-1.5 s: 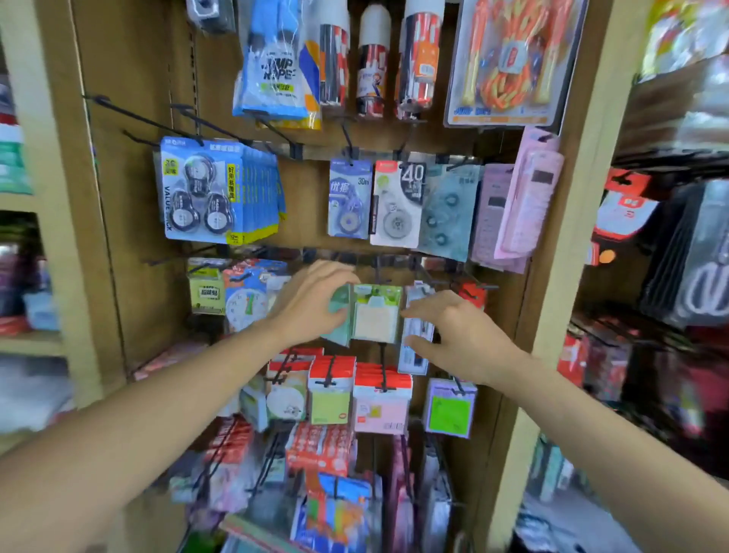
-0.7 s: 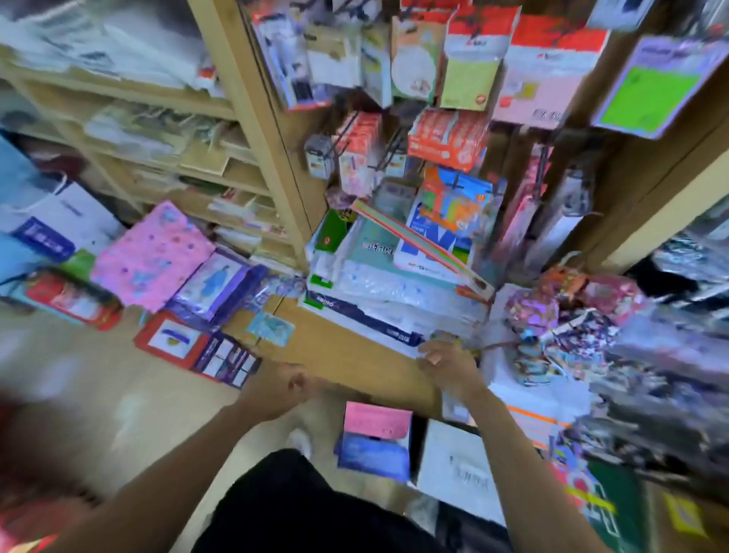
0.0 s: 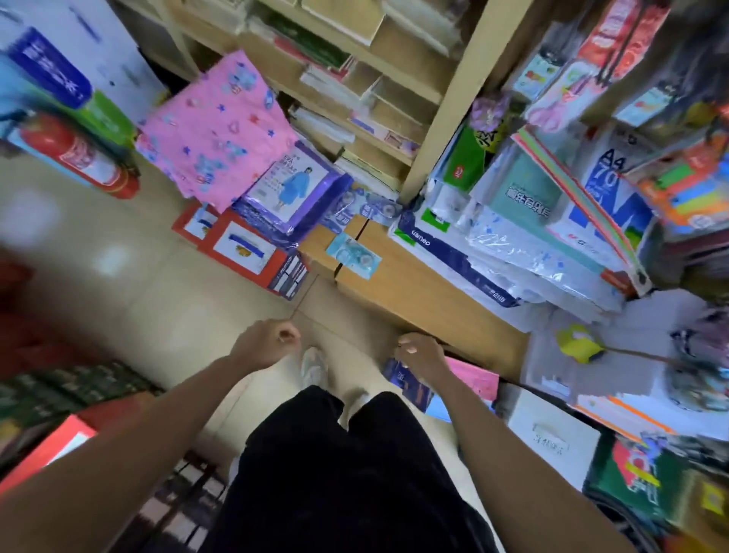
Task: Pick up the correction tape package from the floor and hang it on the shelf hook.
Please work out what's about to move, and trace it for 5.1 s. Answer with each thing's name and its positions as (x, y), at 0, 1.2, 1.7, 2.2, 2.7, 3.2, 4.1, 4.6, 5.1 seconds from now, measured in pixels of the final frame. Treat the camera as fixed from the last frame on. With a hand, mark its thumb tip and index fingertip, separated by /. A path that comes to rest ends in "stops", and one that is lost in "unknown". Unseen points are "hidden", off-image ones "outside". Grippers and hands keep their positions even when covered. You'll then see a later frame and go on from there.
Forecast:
teal correction tape package: (354, 255) (364, 259) (382, 276) (384, 277) (387, 281) (396, 276) outside hidden hidden
purple correction tape package: (343, 209) (343, 206) (348, 253) (358, 247) (357, 252) (341, 229) outside hidden hidden
left hand: (298, 346)/(298, 345) (349, 242)/(345, 221) (335, 262)/(355, 255) (346, 256)/(342, 237) (343, 264)/(340, 244) (327, 236)/(328, 229) outside unknown
right hand: (401, 356)/(398, 351) (365, 276)/(380, 267) (372, 287)/(392, 288) (381, 291)/(391, 289) (385, 295)/(394, 293) (393, 290)/(401, 288) outside unknown

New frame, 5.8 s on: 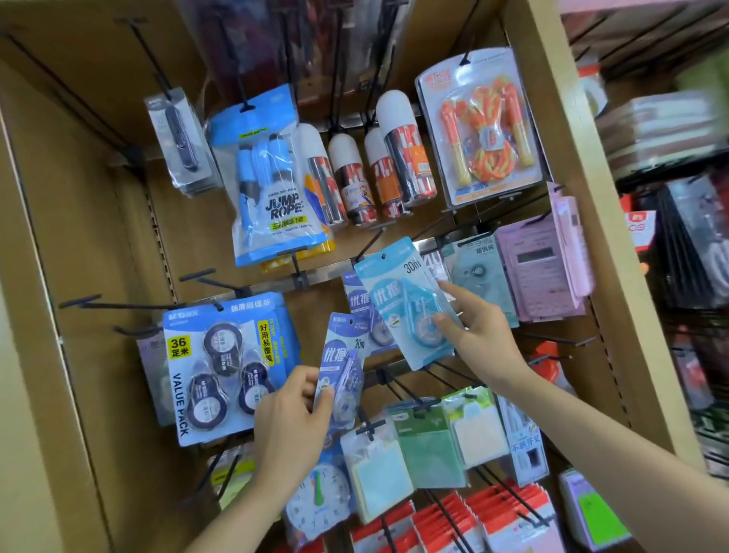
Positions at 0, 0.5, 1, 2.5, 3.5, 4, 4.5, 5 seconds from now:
teal correction tape package: (407, 302) (392, 302) (373, 307) (357, 319) hidden hidden hidden hidden
purple correction tape package: (343, 367) (340, 370) (341, 366) (406, 303) (372, 308) stops
left hand: (331, 385)/(327, 383) (331, 388)/(329, 388) (328, 390)/(323, 386) (376, 442)/(379, 412) (370, 439)/(375, 413) outside unknown
right hand: (435, 310)/(438, 281) (406, 329)/(413, 287) (379, 326)/(370, 298) (393, 289)/(401, 287) (371, 349)/(368, 323) outside outside unknown

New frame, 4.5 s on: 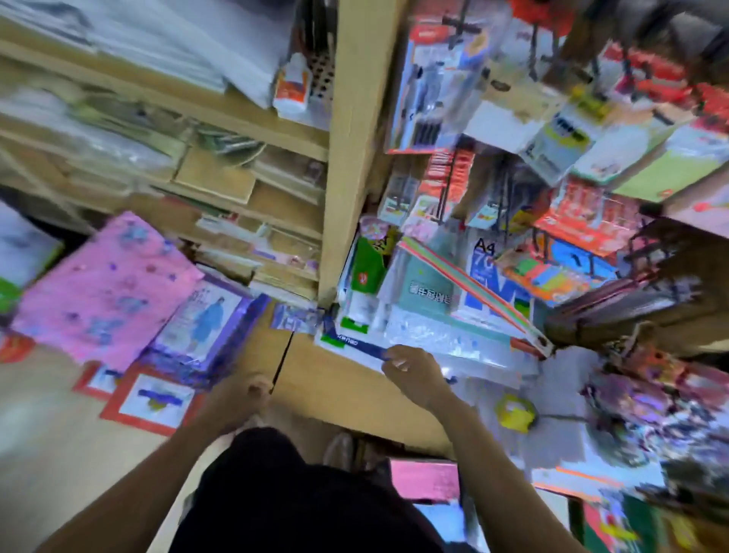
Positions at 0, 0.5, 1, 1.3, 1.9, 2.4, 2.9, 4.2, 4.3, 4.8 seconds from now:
purple correction tape package: (296, 318) (296, 318) (296, 318) (296, 318) (270, 358) (243, 385) (233, 341) outside hidden hidden
left hand: (259, 403)/(259, 406) (177, 390)/(178, 389) (187, 385)/(190, 382) (209, 408)/(210, 400) (268, 376)/(240, 369) (226, 384)/(225, 384) (236, 360)/(232, 341) outside outside outside
right hand: (385, 367)/(382, 363) (282, 363)/(283, 361) (267, 336)/(275, 321) (260, 367)/(264, 340) (280, 361)/(289, 350) (268, 385)/(273, 379) (265, 374)/(266, 365) outside unknown

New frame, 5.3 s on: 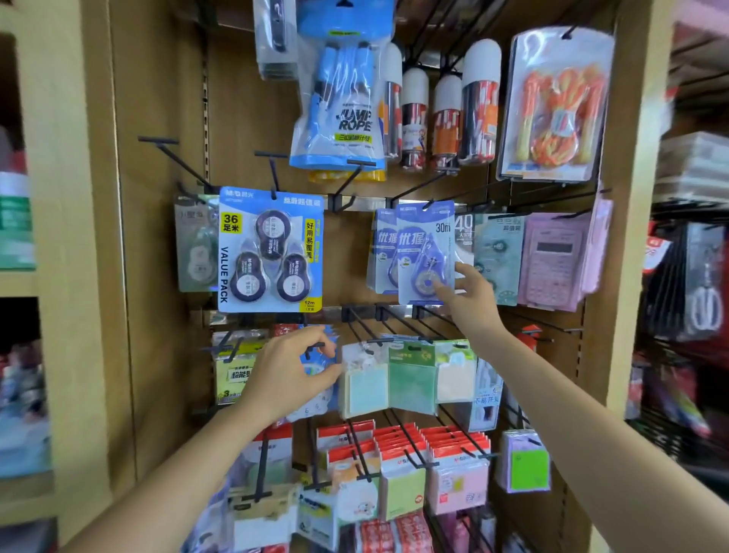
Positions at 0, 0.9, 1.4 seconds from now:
purple correction tape package: (425, 252) (398, 249) (391, 251)
left hand: (340, 366)/(328, 362) (336, 375)/(332, 350) (340, 376)/(334, 344)
right hand: (434, 277)/(443, 265) (384, 287)/(389, 250) (372, 304)/(372, 278)

